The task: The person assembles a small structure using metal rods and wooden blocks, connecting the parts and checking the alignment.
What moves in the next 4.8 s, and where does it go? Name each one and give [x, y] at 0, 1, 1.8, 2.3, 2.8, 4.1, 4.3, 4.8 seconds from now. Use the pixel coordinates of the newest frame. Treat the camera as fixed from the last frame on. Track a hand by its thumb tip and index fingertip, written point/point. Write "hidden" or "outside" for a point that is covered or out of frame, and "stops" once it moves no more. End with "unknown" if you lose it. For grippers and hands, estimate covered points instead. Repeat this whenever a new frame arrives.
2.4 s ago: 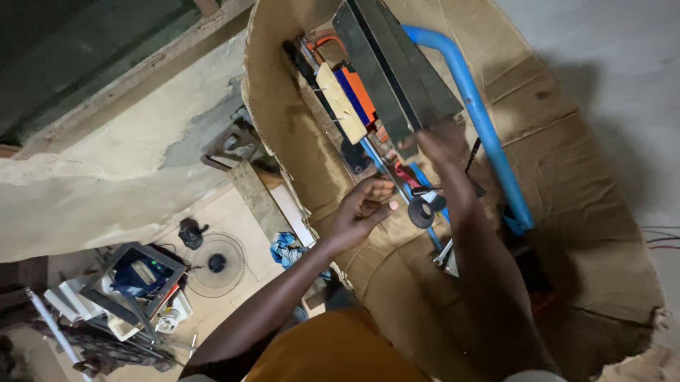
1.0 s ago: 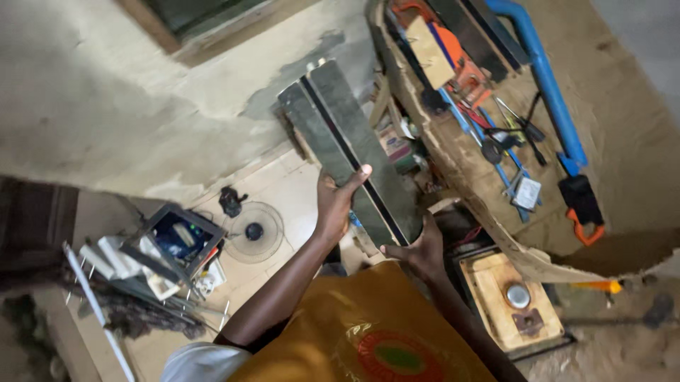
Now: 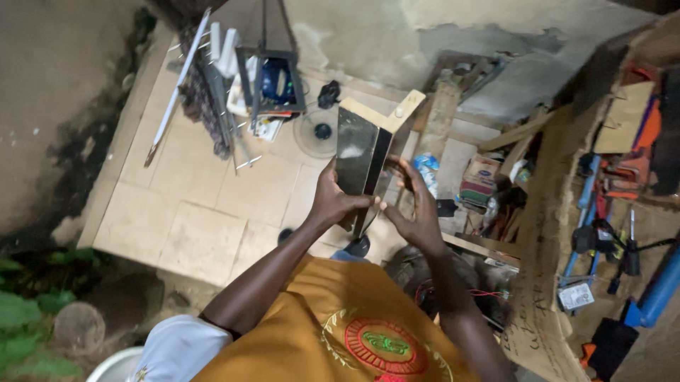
dark green L-shaped wooden board: [370, 154] [180, 197] [115, 189] [112, 145] [106, 99] [171, 109] [188, 100] [202, 93]
left hand: [376, 200]/[364, 160] [184, 246]/[154, 213] [97, 207]/[62, 202] [73, 151]/[32, 145] [66, 96]/[46, 95] [171, 158]/[165, 155] [177, 153]/[169, 146] [189, 137]/[184, 131]
right hand: [381, 202]/[401, 158] [191, 249]/[198, 195] [155, 224]/[148, 173] [169, 197]/[182, 157] [163, 165]/[178, 135] [191, 141]/[193, 150] [207, 131]/[207, 136] [214, 123]/[219, 127]

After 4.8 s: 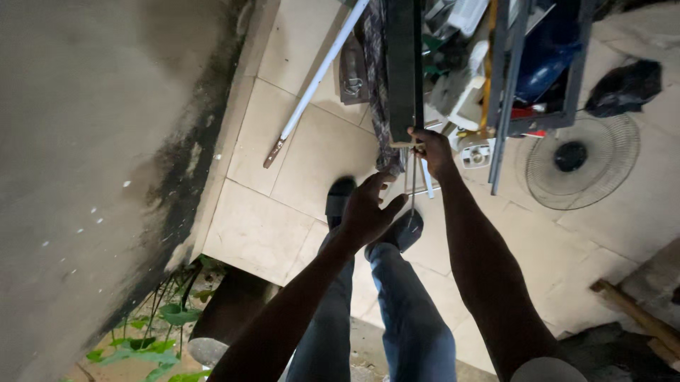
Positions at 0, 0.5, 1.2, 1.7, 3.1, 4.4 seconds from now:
dark green L-shaped wooden board: [404, 69] [405, 71] [409, 50] stops
left hand: [406, 199]/[394, 178] [399, 196]/[390, 179] [415, 210]/[404, 189] [455, 282]/[444, 238] outside outside
right hand: [412, 131]/[413, 137] [400, 134]/[416, 133] [411, 203]/[427, 185] [492, 311]/[528, 263] outside outside

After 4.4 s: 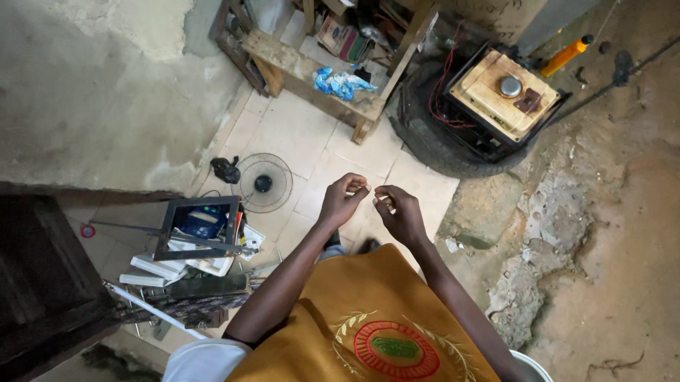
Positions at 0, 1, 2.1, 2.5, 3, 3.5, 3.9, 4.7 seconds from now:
left hand: [368, 188]/[364, 181] [371, 99]/[369, 92] outside outside outside outside outside outside
right hand: [375, 200]/[377, 191] [383, 99]/[385, 91] outside outside outside outside outside outside

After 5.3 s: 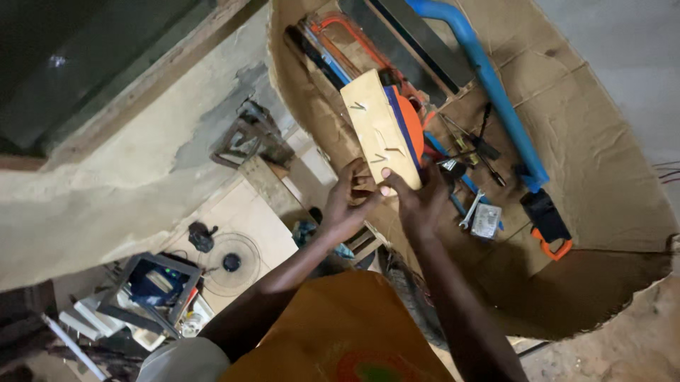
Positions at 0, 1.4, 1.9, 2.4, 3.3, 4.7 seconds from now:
wooden block with orange disc and blue strip: [386, 129] [206, 239] [141, 300] outside outside outside
left hand: [383, 192]/[363, 160] [213, 301]/[194, 275] [139, 365]/[130, 338] outside outside outside
right hand: [388, 173]/[405, 155] [207, 311]/[224, 287] [159, 328]/[166, 308] outside outside outside

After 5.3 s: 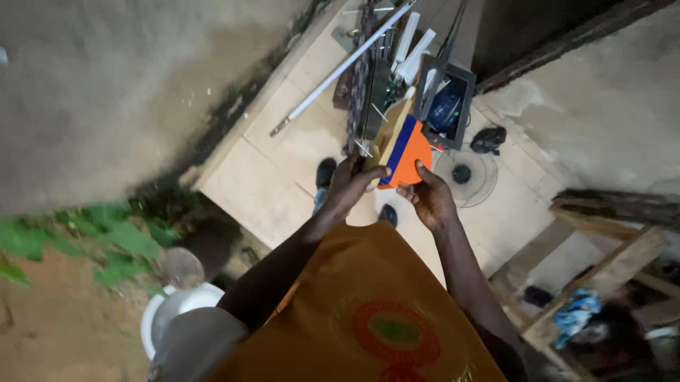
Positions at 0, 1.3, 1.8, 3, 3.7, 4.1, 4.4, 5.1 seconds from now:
wooden block with orange disc and blue strip: [401, 145] [383, 129] [388, 106] [385, 119] stops
left hand: [384, 171]/[378, 155] [372, 145]/[369, 141] [368, 140]/[366, 134] [378, 133]/[378, 126] [419, 122]/[422, 116] [402, 95]/[409, 87] [397, 98]/[404, 93] [432, 191]/[437, 190]
right hand: [421, 160]/[408, 160] [380, 127]/[393, 124] [373, 99]/[390, 97] [379, 140]/[385, 128] [428, 118]/[436, 112] [420, 105]/[429, 99] [406, 105]/[416, 99] [434, 210]/[443, 209]

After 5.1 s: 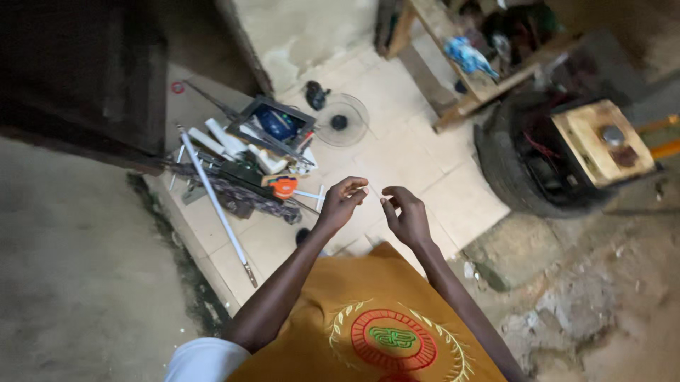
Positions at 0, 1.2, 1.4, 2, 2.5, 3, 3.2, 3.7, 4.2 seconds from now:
left hand: [366, 191]/[366, 185] [540, 197]/[541, 191] [548, 180]/[549, 176] [546, 126]/[546, 124] [578, 76]/[579, 70] [608, 43]/[608, 40] [623, 33]/[625, 28] outside outside
right hand: [383, 201]/[385, 192] [566, 214]/[567, 210] [573, 198]/[574, 194] [574, 138]/[576, 134] [607, 79]/[609, 74] [636, 50]/[636, 47] [654, 36]/[655, 31] outside outside

